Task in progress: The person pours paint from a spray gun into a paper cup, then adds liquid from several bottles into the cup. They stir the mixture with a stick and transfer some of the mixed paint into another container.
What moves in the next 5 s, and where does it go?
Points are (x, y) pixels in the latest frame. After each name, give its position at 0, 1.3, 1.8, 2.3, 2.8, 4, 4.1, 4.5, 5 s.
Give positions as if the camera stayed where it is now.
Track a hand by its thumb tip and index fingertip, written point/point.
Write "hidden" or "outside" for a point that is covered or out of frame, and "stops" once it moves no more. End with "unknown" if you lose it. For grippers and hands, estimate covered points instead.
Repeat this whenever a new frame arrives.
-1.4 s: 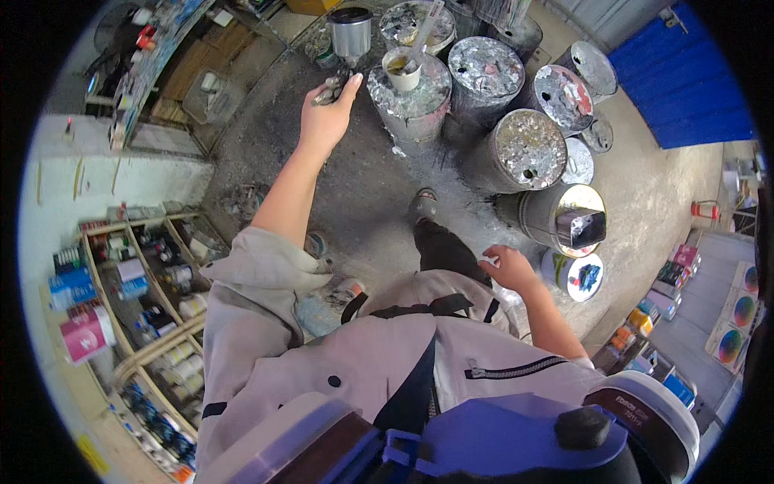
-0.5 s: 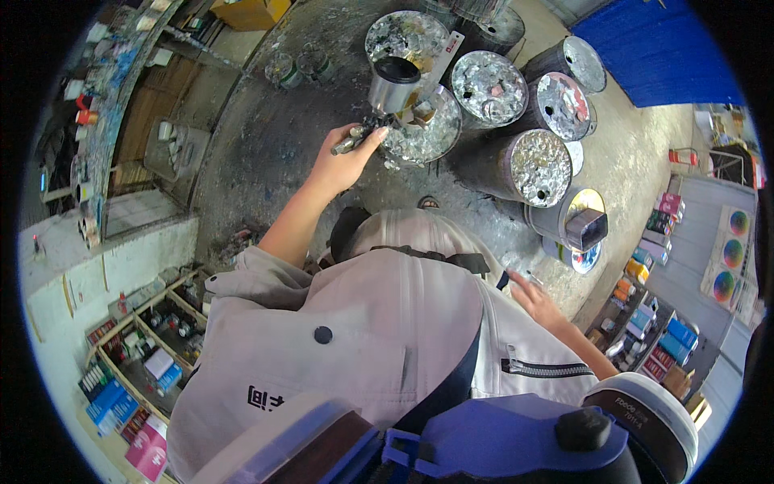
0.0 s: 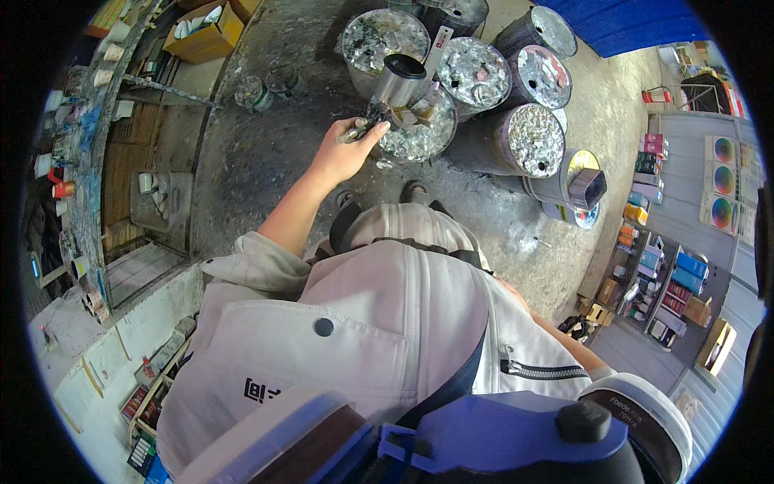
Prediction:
black spray gun cup lid: (405, 65) (390, 72) (399, 72) (397, 74) (399, 74) (396, 71) (395, 71) (392, 74) (386, 78)
left hand: (386, 125)/(376, 137) (399, 130)/(391, 145) (410, 126)/(400, 139) (404, 130)/(397, 143) (408, 127)/(401, 141) (405, 126)/(398, 141) (405, 125)/(397, 140) (401, 129)/(393, 145) (396, 133)/(390, 150)
right hand: (481, 307)/(475, 279) (537, 295)/(527, 275) (540, 291)/(532, 278) (537, 290)/(529, 282) (538, 294)/(531, 283) (537, 300)/(528, 287) (537, 299)/(527, 286) (535, 295)/(525, 285) (536, 295)/(527, 280)

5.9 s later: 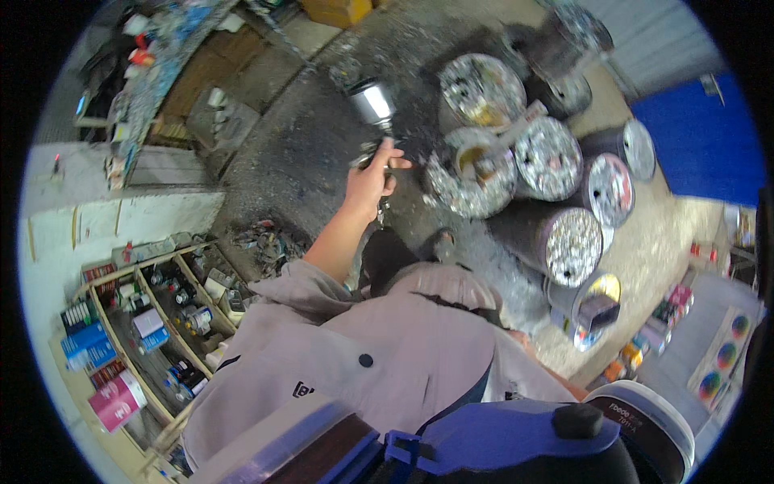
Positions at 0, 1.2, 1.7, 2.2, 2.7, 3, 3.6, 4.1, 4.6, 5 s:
spray gun with metal cup: (382, 133) (162, 143) (146, 64) (148, 51) (170, 31) (178, 26) (198, 8) outside (208, 2) (212, 6)
black spray gun cup lid: (362, 85) (145, 135) (138, 54) (148, 34) (178, 11) hidden hidden hidden outside outside
stained blue cloth: hidden (188, 24) (188, 24) (161, 24) (179, 5) (170, 5) outside outside outside outside
left hand: (384, 140)/(397, 154) (167, 142)/(177, 144) (150, 65)/(157, 70) (147, 57)/(150, 62) (167, 38)/(169, 41) (176, 31)/(176, 34) (199, 9)/(199, 10) (209, 4)/(211, 7) (206, 6)/(206, 7) (205, 17)/(202, 11)
right hand: (496, 355)/(496, 338) (324, 82)/(324, 79) (206, 14)/(198, 11) (157, 24)/(163, 25) (181, 2)/(185, 4) outside outside outside outside outside

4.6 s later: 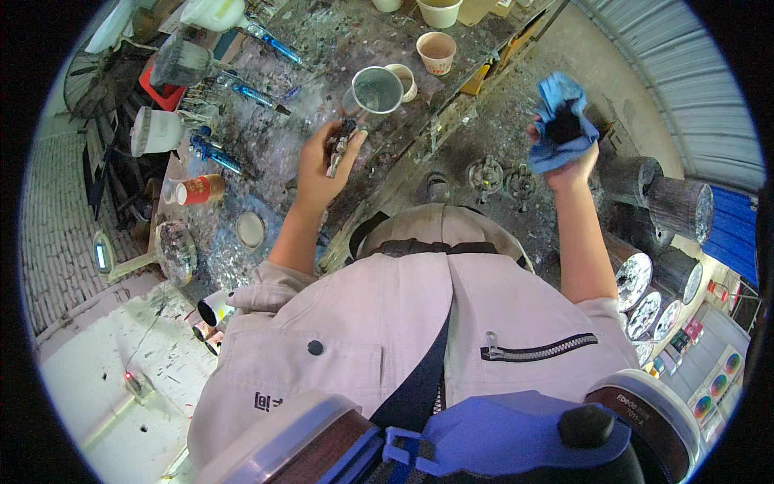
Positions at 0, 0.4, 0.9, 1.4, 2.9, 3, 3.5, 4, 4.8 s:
spray gun with metal cup: (356, 121) (341, 105) (337, 90) (355, 54) (239, 128) (218, 167) (231, 229) (257, 171) (421, 61)
black spray gun cup lid: (564, 126) (576, 174) (572, 182) (571, 194) (408, 133) (372, 141) (327, 169) (325, 170) (322, 173)
stained blue cloth: (561, 121) (574, 170) (571, 177) (571, 189) (394, 128) (354, 138) (307, 172) (309, 164) (309, 164)
left hand: (360, 138)/(350, 129) (332, 132)/(320, 115) (300, 114)/(302, 90) (294, 62)/(312, 47) (262, 159)/(252, 153) (248, 189)/(241, 185) (271, 247)/(256, 231) (294, 199)/(288, 176) (352, 230)/(353, 223)
right hand: (577, 116)/(555, 100) (591, 167)/(579, 154) (590, 170)/(577, 159) (591, 184)/(579, 171) (456, 91)/(397, 90) (401, 92)/(348, 104) (346, 163)/(337, 147) (308, 202)/(308, 183) (440, 76)/(452, 98)

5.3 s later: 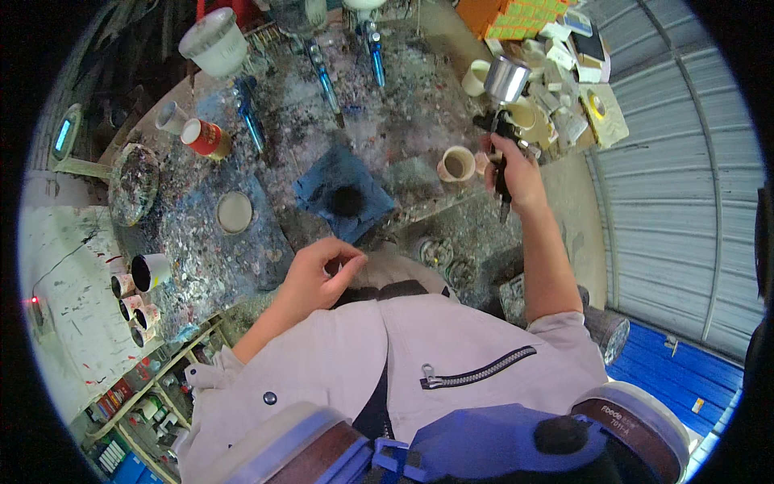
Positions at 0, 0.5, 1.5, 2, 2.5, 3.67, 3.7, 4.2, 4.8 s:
spray gun with metal cup: (501, 119) (455, 16) (438, 20) stops
empty whitish plastic cup: (476, 77) (476, 77) (476, 77) (476, 77) (476, 64) (507, 99) (507, 103) (508, 175) (499, 192)
small translucent plastic disc: hidden hidden hidden hidden hidden hidden hidden (517, 195) (514, 247)
left hand: (357, 262)/(354, 258) (342, 268)/(340, 265) (341, 268)/(342, 264) (373, 252)/(375, 247) (361, 256)/(357, 236) (450, 129)/(460, 66) (462, 122)/(474, 57) (477, 184)/(523, 152) (475, 212)/(496, 167)
right hand: (496, 133)/(480, 140) (438, 24)/(436, 28) (482, 50)/(482, 49) (539, 103)/(538, 101) (464, 79)/(480, 44) (486, 121)/(527, 94) (485, 126)/(525, 100) (494, 199)/(495, 173) (521, 256)/(514, 251)

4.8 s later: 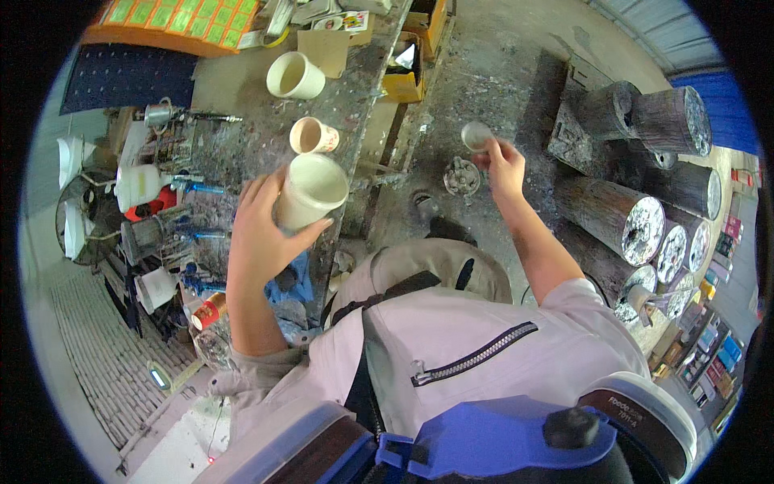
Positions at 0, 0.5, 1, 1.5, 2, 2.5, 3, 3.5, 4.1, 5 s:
empty whitish plastic cup: (312, 190) (270, 226) (221, 242) (141, 255) (151, 358) (254, 383) (263, 385) (217, 377) hidden hidden
plastic cup of black paint: (262, 389) (262, 389) (262, 389) (262, 389) (262, 389) (262, 389) (262, 389) (267, 385) (276, 381) (275, 366)
round white plastic lid: (259, 328) (259, 328) (259, 328) (259, 328) (259, 328) (259, 328) (259, 328) (259, 328) (259, 328) (251, 376)
left hand: (320, 224)/(290, 174) (284, 253)/(249, 215) (244, 249)/(200, 225) (179, 214)/(124, 217) (183, 309)/(143, 305) (277, 364)/(259, 351) (283, 379)/(280, 390) (273, 372)/(268, 383) (287, 375)/(273, 382) (291, 381)/(277, 378)
right hand: (491, 138)/(481, 140) (474, 62)/(461, 71) (455, 144)/(465, 144) (496, 206)/(500, 198) (460, 199)/(459, 195) (285, 331)/(274, 317) (283, 366)/(264, 349) (223, 360)/(209, 344) (258, 337)/(230, 330) (257, 372)/(244, 355)

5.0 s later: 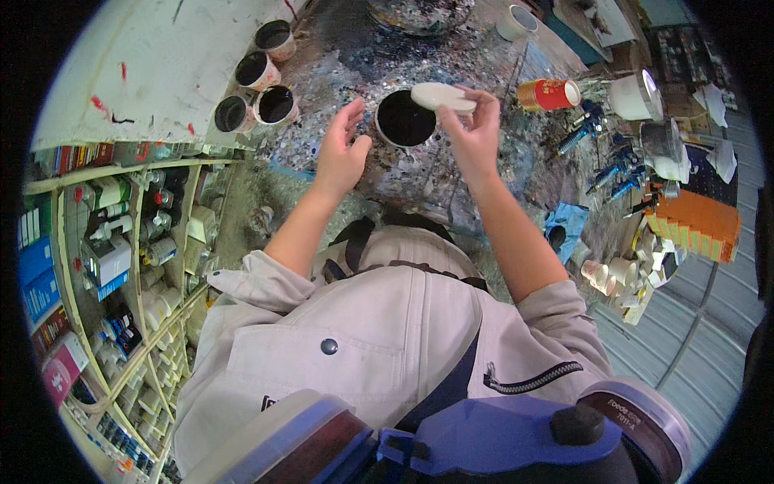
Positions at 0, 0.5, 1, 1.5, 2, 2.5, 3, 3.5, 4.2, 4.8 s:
plastic cup of black paint: (405, 120) (402, 120) (390, 129) (386, 131) (381, 130) (386, 119) (396, 122) (404, 115) (410, 120) (402, 118)
round white plastic lid: (443, 98) (405, 115) (401, 122) (397, 123) (392, 123) (397, 109) (398, 115) (418, 110) (422, 114) (416, 108)
left hand: (364, 138)/(359, 101) (406, 127)/(378, 79) (390, 142)/(434, 96) (380, 143)/(422, 92) (377, 142)/(419, 86) (374, 142)/(418, 85) (376, 140)/(415, 89) (391, 151)/(418, 83) (398, 143)/(429, 92) (433, 143)/(391, 103)
right hand: (438, 107)/(466, 93) (403, 144)/(424, 91) (410, 136)/(401, 147) (390, 133)/(386, 150) (401, 111)/(388, 130) (408, 99)/(400, 116) (392, 130)/(388, 152) (436, 85)/(425, 101) (412, 132)/(412, 154) (429, 100)/(422, 113)

